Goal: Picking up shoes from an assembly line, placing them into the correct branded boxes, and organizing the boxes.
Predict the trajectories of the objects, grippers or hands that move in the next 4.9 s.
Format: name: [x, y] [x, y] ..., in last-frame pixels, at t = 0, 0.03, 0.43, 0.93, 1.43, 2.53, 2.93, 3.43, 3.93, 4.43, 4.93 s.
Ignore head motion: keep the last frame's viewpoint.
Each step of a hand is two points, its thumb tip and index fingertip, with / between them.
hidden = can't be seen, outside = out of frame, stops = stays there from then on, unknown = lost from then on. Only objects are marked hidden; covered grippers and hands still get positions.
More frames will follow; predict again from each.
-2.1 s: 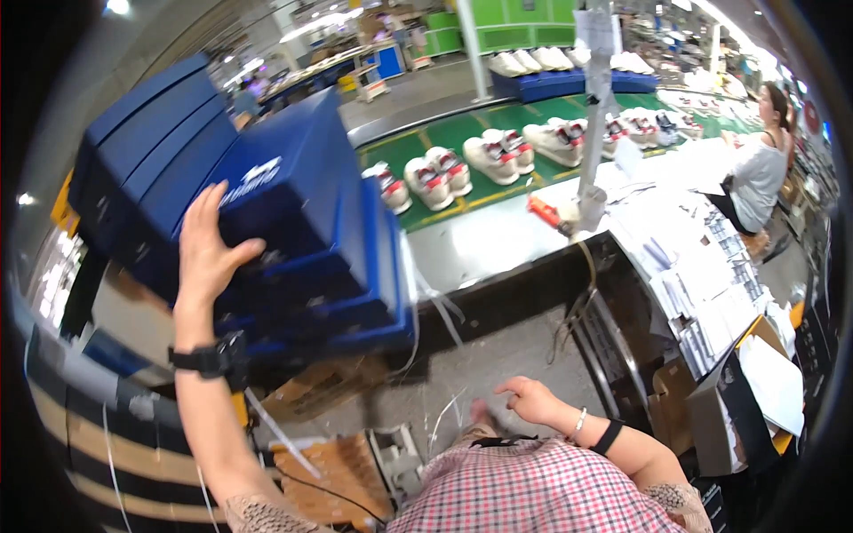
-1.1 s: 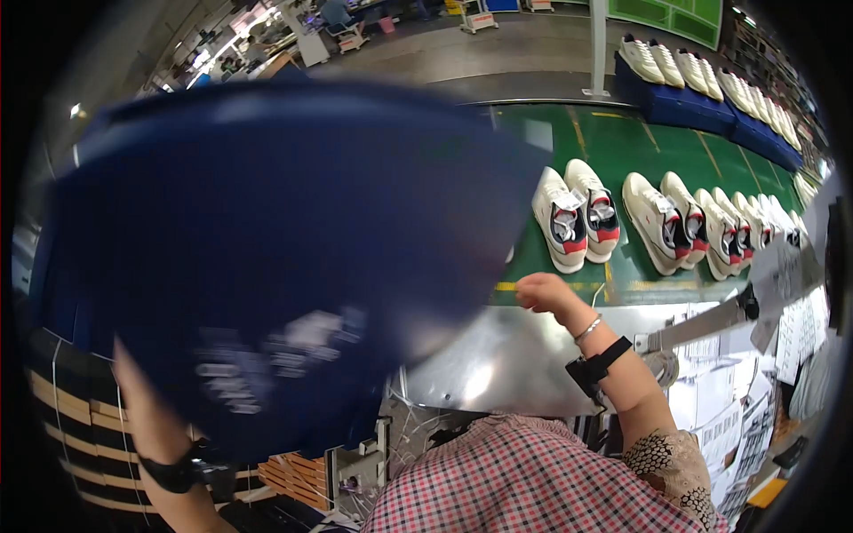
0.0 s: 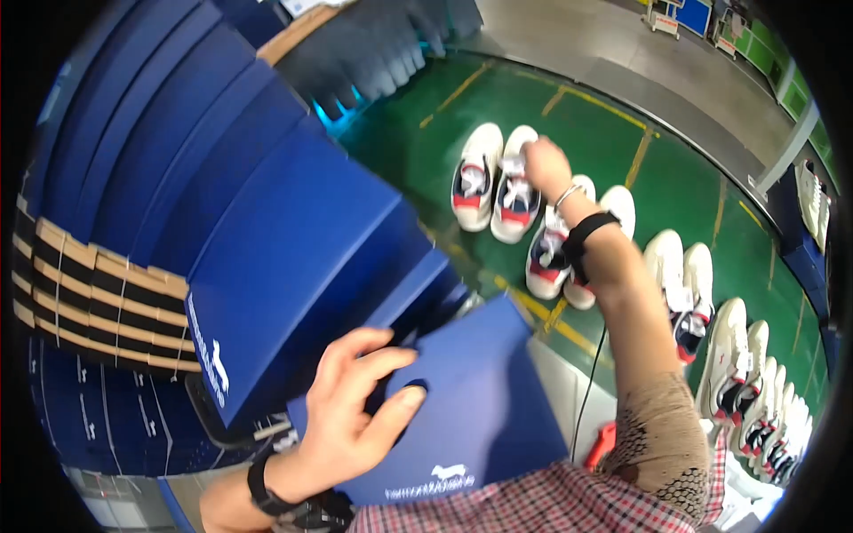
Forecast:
navy shoe box: [446, 406] [448, 410] [447, 411] [449, 394] [457, 391] [436, 170] outside [418, 11] [470, 124] [447, 144] [447, 144]
navy shoe box: [293, 266] [293, 266] [293, 266] [293, 266] [293, 266] [293, 266] [293, 266] [293, 266] [293, 266] [293, 266] [341, 322]
pair of white sneakers: [496, 181] [496, 181] [496, 181] [496, 181] [496, 181] [484, 178] [479, 177] [491, 141] [660, 114] [440, 118] [432, 119]
white barcode label: [517, 163] [523, 160] [523, 415] [518, 419] [526, 422] outside outside outside hidden hidden hidden
left hand: [413, 396]/[403, 357] [428, 409]/[420, 368] [485, 466]/[467, 385] [481, 440]/[456, 430] [489, 452]/[467, 426] outside outside outside [453, 107]/[454, 82] [175, 435]/[158, 371] [259, 465]/[235, 431]
right hand: [527, 159]/[530, 157] [530, 153]/[534, 151] [559, 411]/[555, 396] [550, 416]/[547, 354] [556, 425]/[551, 372] [726, 279]/[731, 258] [486, 237]/[482, 223] [508, 149]/[509, 133] [663, 154]/[670, 121] [441, 145]/[433, 134] [571, 210]/[569, 203]

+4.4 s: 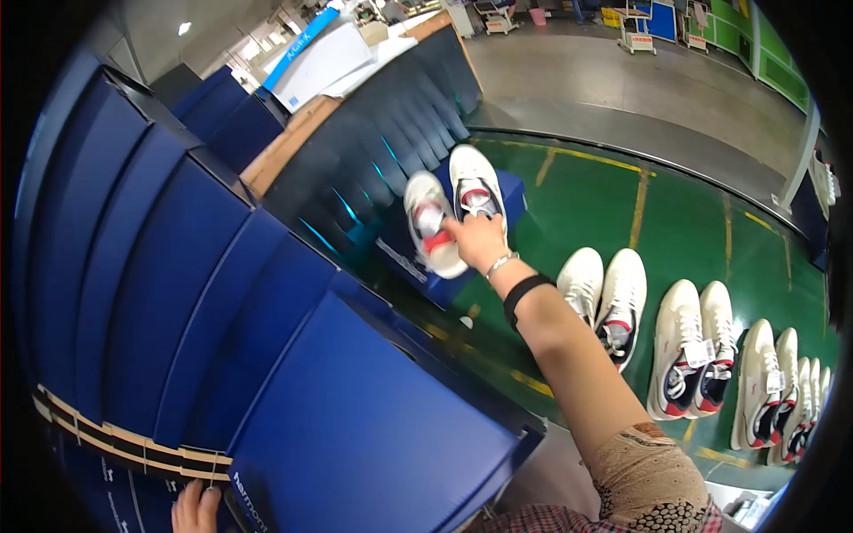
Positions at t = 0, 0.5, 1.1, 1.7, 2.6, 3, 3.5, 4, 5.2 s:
navy shoe box: [367, 426] [389, 461] [95, 483] outside outside outside outside outside [538, 170]
pair of white sneakers: [456, 211] [457, 230] stops
pair of white sneakers: [600, 304] [600, 304] [600, 304] [600, 304] [600, 304] [600, 304] [600, 304] [600, 304] [580, 321]
white barcode label: [567, 305] [567, 305] [552, 301] [656, 290] outside outside outside outside outside
left hand: outside/[213, 488] outside/[291, 532] outside outside outside outside outside outside/[626, 522] [430, 46]/[371, 56]
right hand: [461, 240]/[451, 228] [597, 292]/[594, 282] [563, 302]/[564, 296] [670, 289]/[669, 277] outside/[700, 531] outside/[710, 511] [729, 498]/[760, 448] outside [561, 355]/[561, 349]

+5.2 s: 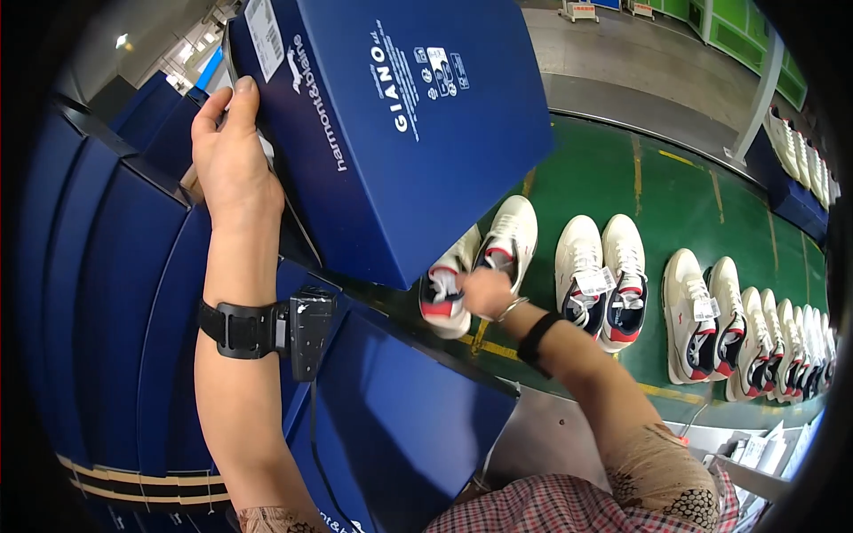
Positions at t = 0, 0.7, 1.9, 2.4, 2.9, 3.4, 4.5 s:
navy shoe box: [393, 133] [468, 193] [485, 245] stops
navy shoe box: [393, 420] [393, 420] [423, 436] [463, 495] [607, 488] [615, 497] [628, 514]
pair of white sneakers: [477, 264] [654, 144] [429, 192] stops
white barcode label: [594, 281] [594, 281] [594, 281] [638, 249] [731, 508] [703, 509] [707, 515]
left hand: [249, 78]/[231, 86] [428, 273]/[434, 247] outside outside outside/[678, 505] [691, 532]/[670, 529] outside/[725, 466]
right hand: [462, 298]/[464, 292] [659, 189]/[659, 164] [603, 270]/[603, 257] [646, 250]/[645, 231] [759, 485]/[761, 480] [726, 502]/[738, 480] [720, 504]/[746, 493]

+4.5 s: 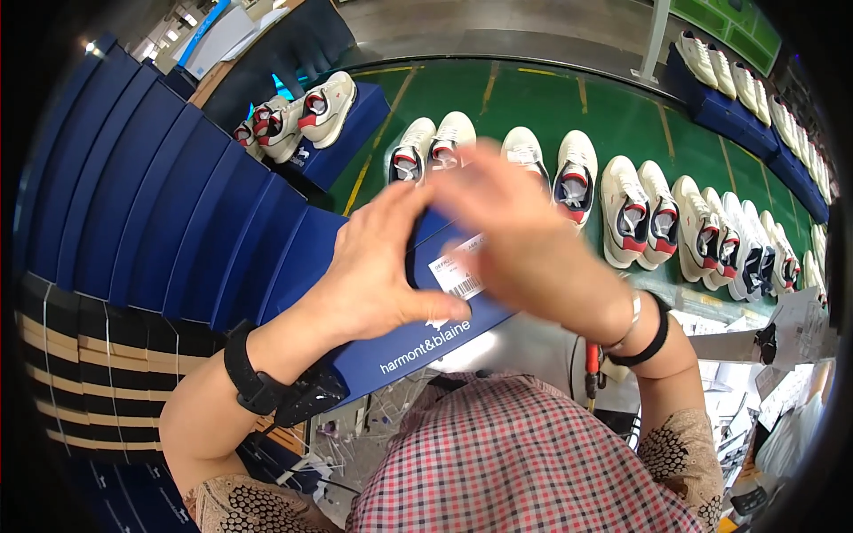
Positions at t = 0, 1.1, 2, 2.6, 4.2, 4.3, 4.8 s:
navy shoe box: [413, 306] [301, 82] [400, 149] stops
navy shoe box: [300, 260] [300, 260] [300, 260] [355, 292] [436, 264] [440, 261] [444, 257]
pair of white sneakers: [432, 147] [440, 170] [406, 94] [382, 125] stops
white barcode label: [522, 156] [522, 156] [522, 156] [501, 160] [489, 226] [494, 226] [498, 221]
left hand: [457, 312]/[426, 185] [187, 63]/[183, 66] [355, 269]/[355, 237] [342, 396]/[345, 373] [468, 251]/[437, 255] [472, 252]/[441, 255] [473, 249]/[439, 235]
right hand: [461, 246]/[438, 187] [428, 196]/[426, 195] [404, 124]/[401, 113] [494, 169]/[497, 147] [517, 206]/[511, 167] [520, 204]/[514, 169] [528, 197]/[524, 136]

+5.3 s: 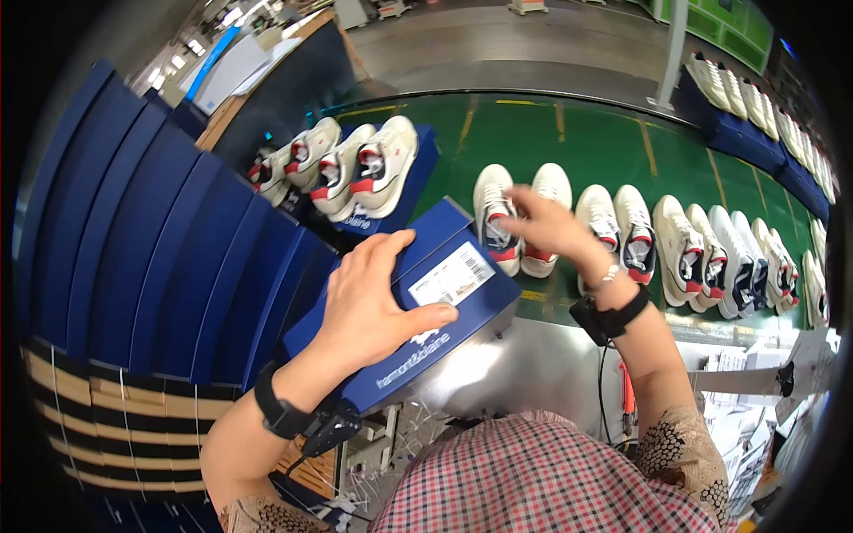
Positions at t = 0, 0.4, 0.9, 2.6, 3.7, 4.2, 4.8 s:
navy shoe box: [407, 306] [466, 293] [498, 153] [569, 191] stops
navy shoe box: hidden hidden hidden [367, 166] [494, 323] stops
pair of white sneakers: [522, 217] [511, 214] [591, 98] hidden [521, 179] stops
white barcode label: [450, 278] [425, 283] hidden hidden hidden hidden hidden
white barcode label: hidden hidden hidden [588, 228] [593, 315] [594, 314] [589, 319]
left hand: [443, 314]/[400, 235] [377, 281]/[364, 235] [473, 223]/[473, 211] unknown
right hand: [501, 226]/[502, 197] [502, 239]/[502, 238] [609, 135]/[607, 112] [598, 225]/[598, 218] [614, 294]/[607, 284] [614, 295]/[604, 257] [597, 276]/[593, 233]

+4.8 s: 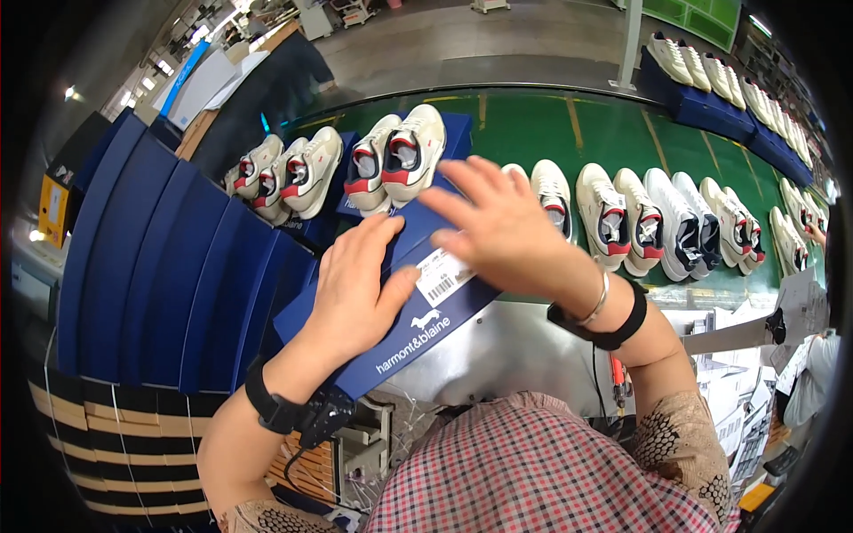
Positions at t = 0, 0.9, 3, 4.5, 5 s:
navy shoe box: [393, 293] [462, 193] [465, 161] stops
navy shoe box: hidden hidden [415, 89] [517, 316] [528, 322]
pair of white sneakers: [537, 197] [647, 83] hidden [484, 155] [484, 155]
white barcode label: [444, 273] [480, 185] hidden hidden hidden
white barcode label: hidden hidden [593, 200] [584, 299] [588, 302]
left hand: [414, 283]/[394, 223] [427, 173]/[423, 138] [204, 132]/[183, 87] [546, 327]/[535, 309] [568, 320]/[546, 315]
right hand: [451, 232]/[435, 190] [673, 105]/[664, 78] [608, 196]/[610, 191] [591, 290]/[592, 272] [598, 294]/[600, 270]

